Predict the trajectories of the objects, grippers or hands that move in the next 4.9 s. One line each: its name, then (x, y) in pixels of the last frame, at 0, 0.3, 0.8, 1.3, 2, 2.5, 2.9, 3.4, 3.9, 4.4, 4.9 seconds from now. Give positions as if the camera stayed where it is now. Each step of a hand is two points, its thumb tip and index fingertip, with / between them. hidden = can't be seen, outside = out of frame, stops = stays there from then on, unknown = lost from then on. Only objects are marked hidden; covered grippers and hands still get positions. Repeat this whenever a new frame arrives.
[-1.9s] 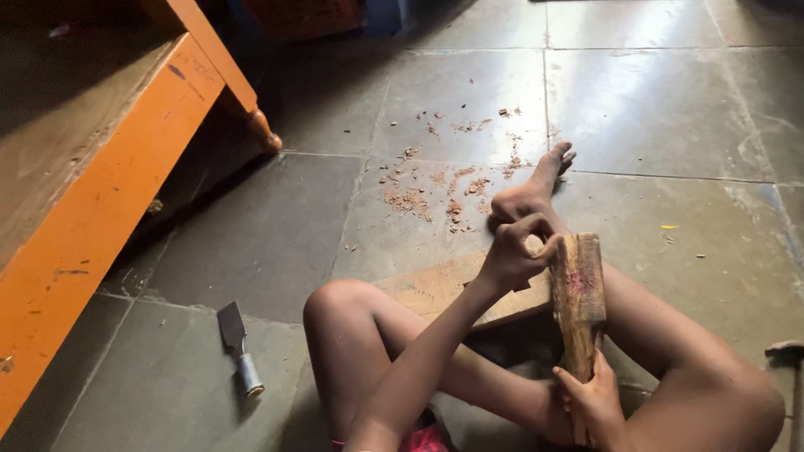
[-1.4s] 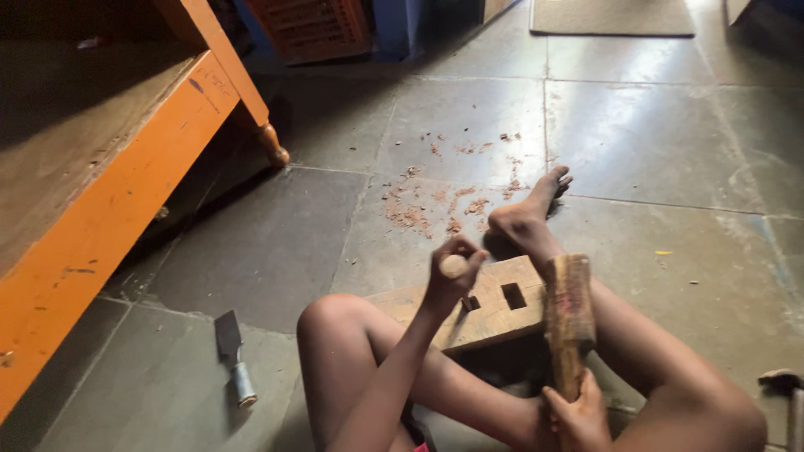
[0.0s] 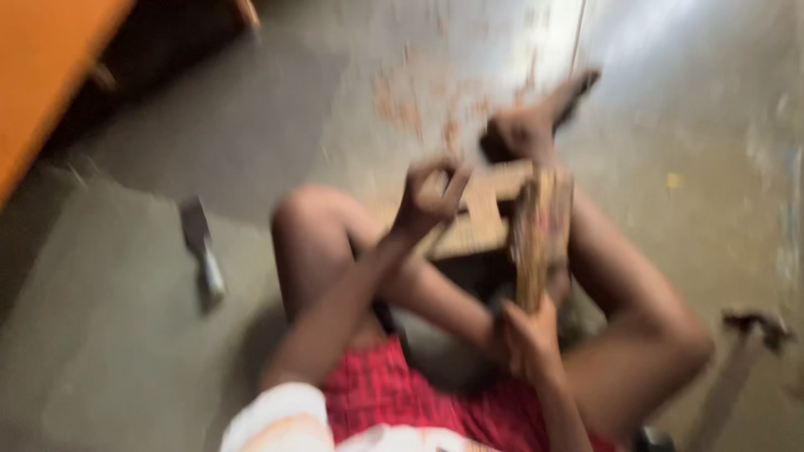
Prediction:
wooden mallet: (538, 249) (534, 260) (531, 255) (533, 239) (534, 259) (534, 259) (532, 263) (526, 257) (567, 252) (566, 234) (687, 174)
narrow chisel with wooden handle and blue band: (437, 201) (521, 179) (449, 196) (454, 182) (414, 172) (461, 174) (496, 174) (519, 182) (518, 176) stops
left hand: (493, 174)/(488, 174) (558, 170)/(555, 160) (485, 161)/(486, 171) (490, 144)/(491, 149) (380, 104)/(386, 113) (499, 146)/(494, 144) (545, 173)/(531, 177) (544, 179)/(524, 188) (548, 170)/(531, 174) (541, 163)/(533, 173) (551, 168)/(533, 173)
right hand: (501, 307)/(513, 297) (504, 311)/(518, 296) (503, 306)/(515, 290) (495, 293)/(508, 272) (503, 310)/(516, 304) (502, 316)/(515, 312) (499, 319)/(513, 318) (495, 301)/(501, 300) (531, 295)/(541, 286) (533, 281)/(542, 275) (595, 250)/(599, 240)

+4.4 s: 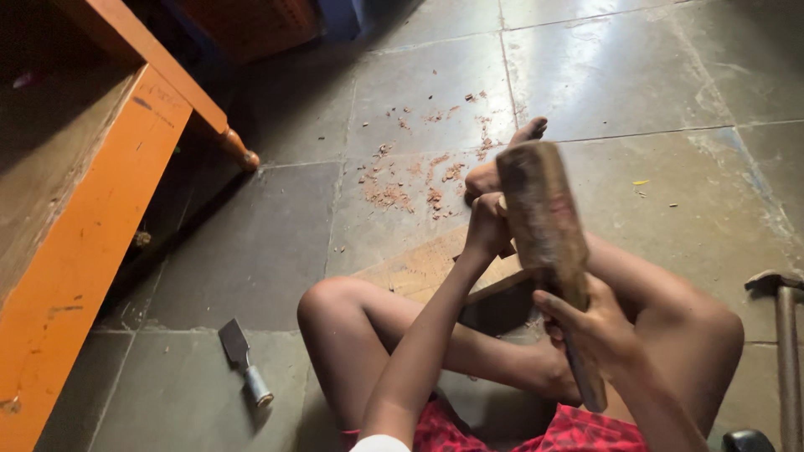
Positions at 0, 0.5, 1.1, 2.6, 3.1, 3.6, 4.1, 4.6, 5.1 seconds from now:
wooden mallet: (553, 249) (619, 170) (574, 227) (546, 233) (612, 188) (753, 154) (606, 200) (552, 245) (657, 152)
right hand: (542, 297)/(548, 291) (578, 253)/(580, 244) (572, 274)/(587, 263) (533, 294)/(543, 277) (560, 247)/(563, 232) (678, 183)/(687, 199) (606, 272)/(602, 275) (559, 304)/(570, 304) (593, 242)/(609, 245)

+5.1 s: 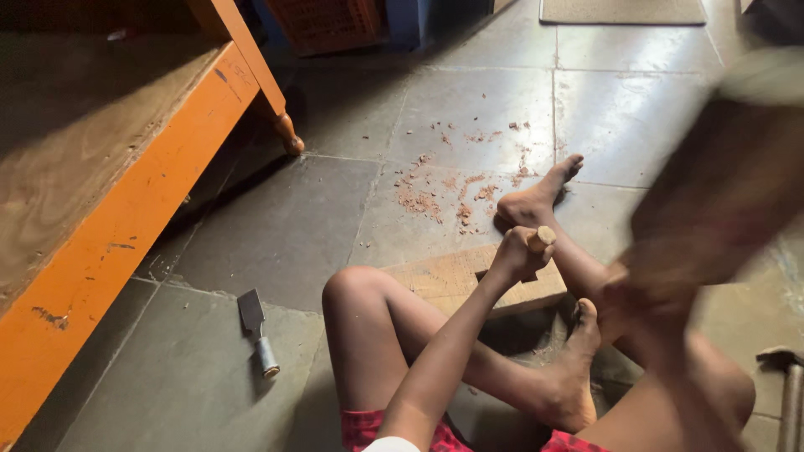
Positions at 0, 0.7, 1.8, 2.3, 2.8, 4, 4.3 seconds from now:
wooden mallet: (703, 213) (673, 212) (682, 212) (601, 262) (711, 219) (736, 207) (561, 272)
left hand: (551, 246)/(541, 252) (552, 244)/(541, 251) (553, 245)/(544, 247) (547, 249)/(538, 253) (549, 247)/(541, 253) (547, 242)/(539, 248) (540, 225)/(535, 246)
right hand: (626, 284)/(642, 290) (617, 284)/(625, 274) (618, 307)/(607, 305) (597, 327)/(594, 309) (630, 295)/(631, 306) (619, 292)/(634, 273) (548, 322)/(548, 310)

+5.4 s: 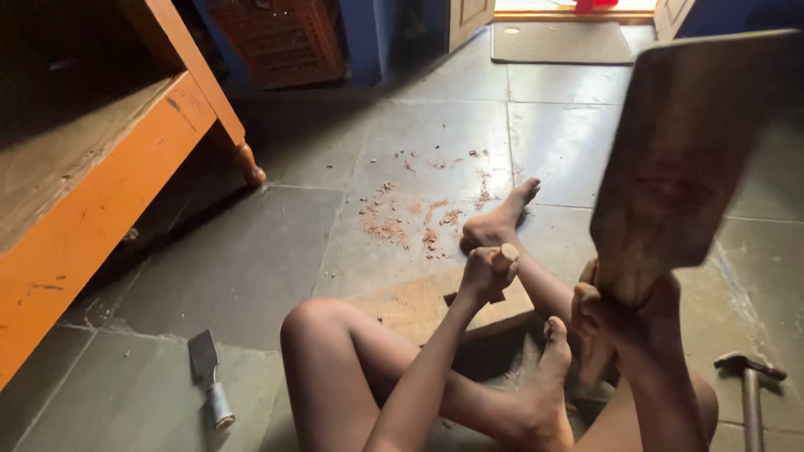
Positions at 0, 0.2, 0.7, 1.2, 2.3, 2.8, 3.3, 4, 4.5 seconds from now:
wooden mallet: (666, 195) (593, 249) (656, 320) (534, 367) (529, 364) (527, 365) (528, 367) (538, 364) (640, 296)
narrow chisel with wooden handle and blue band: (498, 267) (498, 266) (486, 274) (503, 275) (469, 285) (437, 237) (444, 265) (466, 272) (460, 268)
left hand: (516, 263)/(505, 270) (511, 255)/(503, 268) (534, 249)/(530, 229) (533, 270)/(519, 274) (495, 276)/(484, 270) (449, 213)/(435, 227) (466, 231)/(455, 251) (501, 262)/(483, 264) (489, 250)/(482, 254)
right hand: (583, 296)/(587, 297) (532, 322)/(542, 322) (616, 393)/(606, 379) (524, 423)/(527, 422) (500, 410)/(515, 413) (498, 412)/(511, 415) (497, 413)/(513, 415) (522, 408)/(521, 410) (601, 376)/(603, 352)

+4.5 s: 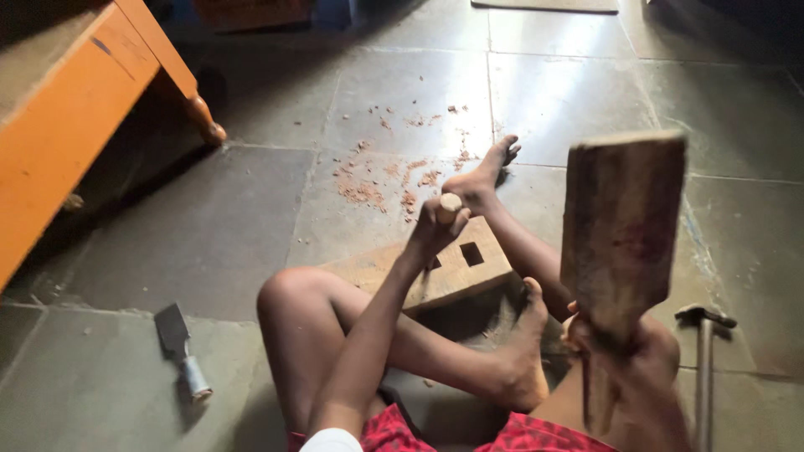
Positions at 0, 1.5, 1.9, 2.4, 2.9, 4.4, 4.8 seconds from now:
wooden mallet: (619, 257) (473, 248) (660, 122) (601, 188) (490, 238) (552, 228) (528, 294)
narrow chisel with wooden handle and blue band: (440, 231) hidden (448, 232) (444, 234) (441, 234) (441, 233) (473, 208)
left hand: (469, 212)/(461, 216) (454, 205)/(458, 219) (473, 223)/(468, 222) (470, 223)/(465, 222) (463, 222)/(461, 221) (471, 222)/(461, 219) (496, 178)/(496, 198)
right hand: (578, 335)/(580, 312) (486, 303)/(489, 273) (550, 266)/(556, 255) (544, 285)/(553, 276) (498, 307)/(501, 288) (534, 282)/(534, 278) (474, 208)/(479, 204)

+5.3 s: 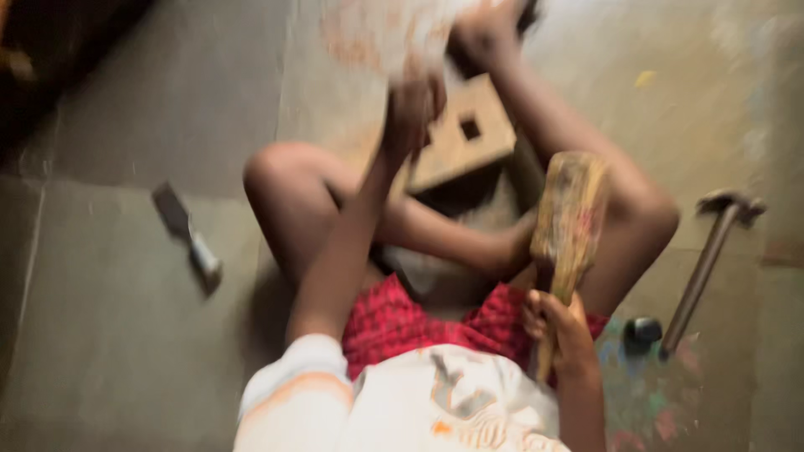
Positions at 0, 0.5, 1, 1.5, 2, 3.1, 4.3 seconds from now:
wooden mallet: (565, 241) (546, 238) (528, 246) (528, 244) (523, 242) (512, 246) (570, 192)
narrow chisel with wooden handle and blue band: (418, 126) (354, 130) (394, 112) (407, 109) (425, 122) (432, 99) (440, 108)
left hand: (402, 72)/(413, 108) (282, 66)/(303, 104) (367, 54)/(385, 94) (409, 63)/(419, 89) (457, 101)/(447, 109) (470, 79)/(457, 87) (487, 85)/(475, 88)
right hand: (528, 280)/(529, 277) (524, 296)/(523, 296) (511, 294)/(514, 290) (509, 292)/(512, 289) (506, 287)/(509, 286) (493, 295)/(500, 284) (531, 260)/(539, 237)

